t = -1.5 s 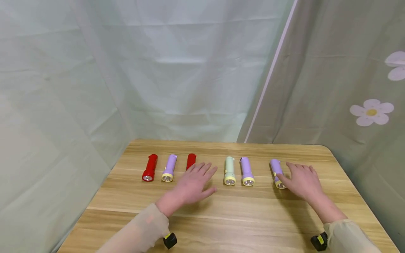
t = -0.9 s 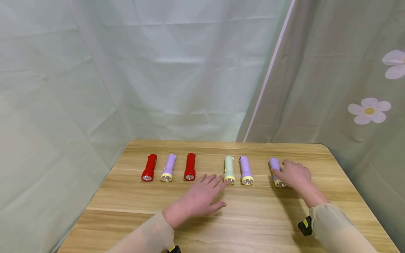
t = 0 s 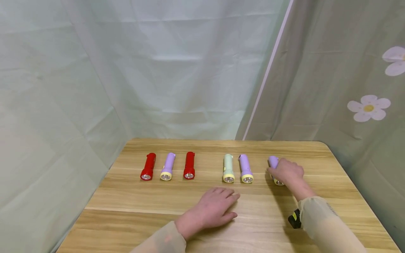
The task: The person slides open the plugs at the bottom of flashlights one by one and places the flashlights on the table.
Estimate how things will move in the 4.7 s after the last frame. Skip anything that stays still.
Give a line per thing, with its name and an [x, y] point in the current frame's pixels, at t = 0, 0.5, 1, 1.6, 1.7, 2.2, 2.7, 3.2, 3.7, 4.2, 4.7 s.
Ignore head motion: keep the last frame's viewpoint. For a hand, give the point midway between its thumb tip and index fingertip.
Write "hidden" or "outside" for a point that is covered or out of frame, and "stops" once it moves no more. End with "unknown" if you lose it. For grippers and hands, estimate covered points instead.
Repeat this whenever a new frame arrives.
purple flashlight with yellow rim: [275, 170] [275, 167] [275, 164] [271, 166] [270, 168] [264, 173] [260, 180] [250, 182] [241, 183] stops
left hand: [232, 205] [231, 206] [228, 204] [216, 192] [215, 190] [216, 187] [221, 184] [224, 182] [229, 181] stops
right hand: [268, 171] [271, 172] [272, 170] [265, 170] [263, 171] [256, 175] [252, 181] [243, 185] [236, 187] [233, 186] [232, 186]

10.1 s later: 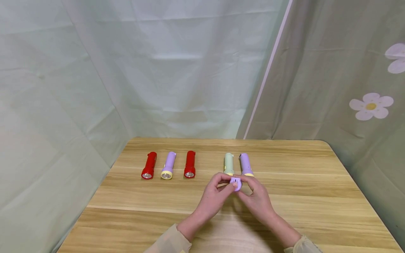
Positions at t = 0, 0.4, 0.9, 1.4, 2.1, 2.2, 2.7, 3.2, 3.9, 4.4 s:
purple flashlight with yellow rim: [236, 184] [236, 184] [236, 184] [236, 184] [236, 185] [236, 185] [236, 185] [236, 185] [237, 183] [242, 179]

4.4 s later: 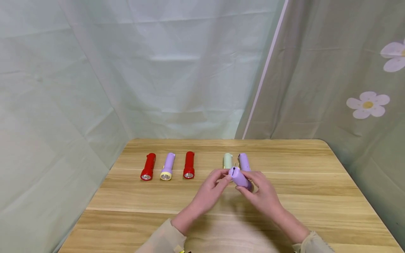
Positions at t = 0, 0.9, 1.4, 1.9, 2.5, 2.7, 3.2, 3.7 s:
purple flashlight with yellow rim: [240, 179] [266, 169] [276, 168] stops
left hand: [225, 175] [231, 196] unknown
right hand: [232, 182] [258, 168] [269, 167] [267, 169] [268, 167] [268, 166] [258, 155] [242, 159]

